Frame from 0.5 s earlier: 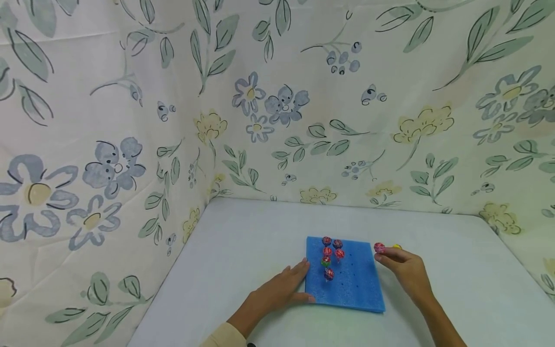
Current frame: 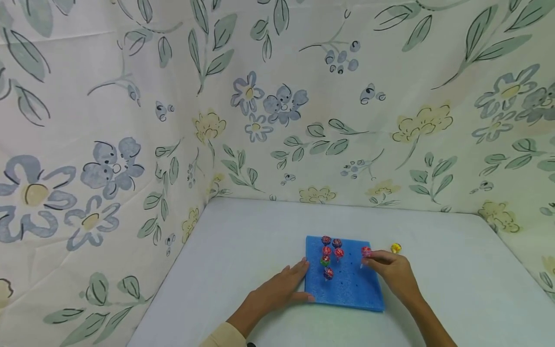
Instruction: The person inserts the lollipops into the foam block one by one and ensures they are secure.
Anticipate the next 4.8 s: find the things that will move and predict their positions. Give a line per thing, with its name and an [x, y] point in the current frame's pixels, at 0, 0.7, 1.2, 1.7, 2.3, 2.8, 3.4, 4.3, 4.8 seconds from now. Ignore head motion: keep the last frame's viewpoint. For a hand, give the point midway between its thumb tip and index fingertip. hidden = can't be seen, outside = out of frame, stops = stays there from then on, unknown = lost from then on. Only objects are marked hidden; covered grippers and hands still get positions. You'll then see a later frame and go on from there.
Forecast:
pink lollipop: [367, 253] [350, 256] [344, 260] stops
right hand: [363, 259] [348, 264] [343, 268] [342, 270] [343, 268] [357, 260] [377, 253] [396, 249] [400, 248]

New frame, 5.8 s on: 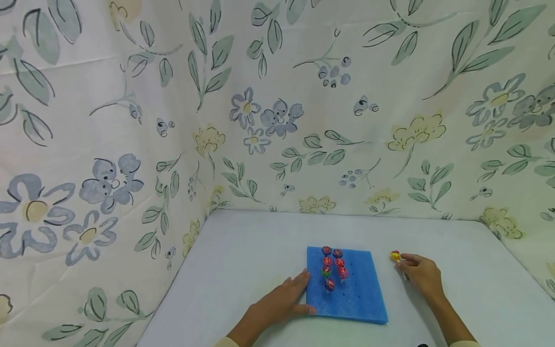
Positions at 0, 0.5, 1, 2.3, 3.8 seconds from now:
yellow lollipop: [395, 256] [398, 255] [395, 255] [371, 272] hidden
right hand: [403, 263] [403, 264] [394, 264] [368, 280] unknown

